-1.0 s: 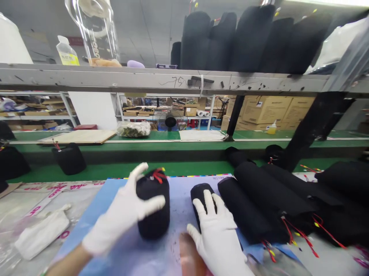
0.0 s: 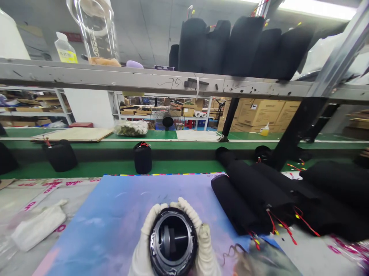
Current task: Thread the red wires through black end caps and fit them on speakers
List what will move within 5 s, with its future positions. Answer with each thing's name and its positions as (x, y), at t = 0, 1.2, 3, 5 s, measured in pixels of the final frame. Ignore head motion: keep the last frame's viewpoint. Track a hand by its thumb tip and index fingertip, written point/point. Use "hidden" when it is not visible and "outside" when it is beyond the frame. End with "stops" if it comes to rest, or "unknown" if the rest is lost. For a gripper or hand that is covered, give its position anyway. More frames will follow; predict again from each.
black fabric-covered speaker with red wires: (173, 242) (178, 241) (170, 222) (178, 218)
right hand: (204, 221)/(181, 203) (193, 209)/(174, 206) (183, 244)/(191, 202) unknown

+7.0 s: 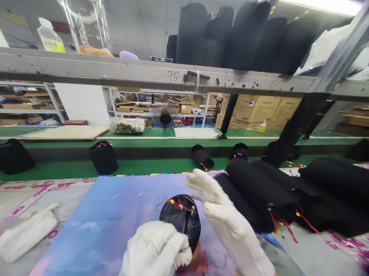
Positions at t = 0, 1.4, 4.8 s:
black fabric-covered speaker with red wires: (180, 225) (178, 226) (177, 234)
left hand: (174, 240)/(176, 254) (183, 244)/(173, 220) unknown
right hand: (198, 207)/(193, 180) (193, 245)/(186, 230) (191, 267)/(189, 252)

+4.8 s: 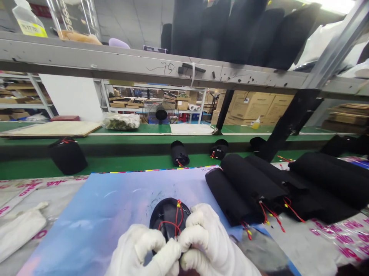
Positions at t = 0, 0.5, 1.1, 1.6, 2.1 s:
black fabric-covered speaker with red wires: (170, 228) (172, 233) (138, 148) (131, 148) (131, 148)
black fabric-covered speaker with red wires: (227, 196) (227, 196) (227, 196) (227, 196) (179, 185)
black fabric-covered speaker with red wires: (249, 182) (249, 182) (249, 182) (249, 182) (214, 212)
right hand: (184, 260)/(182, 246) (202, 251)/(202, 221) (228, 214)/(231, 197) (203, 206)/(206, 191) (212, 187)/(216, 176)

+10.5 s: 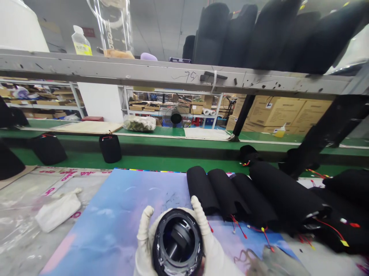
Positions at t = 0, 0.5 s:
left hand: (161, 233)/(150, 204) (169, 249)/(155, 204)
right hand: (184, 246)/(178, 223) (186, 227)/(177, 214)

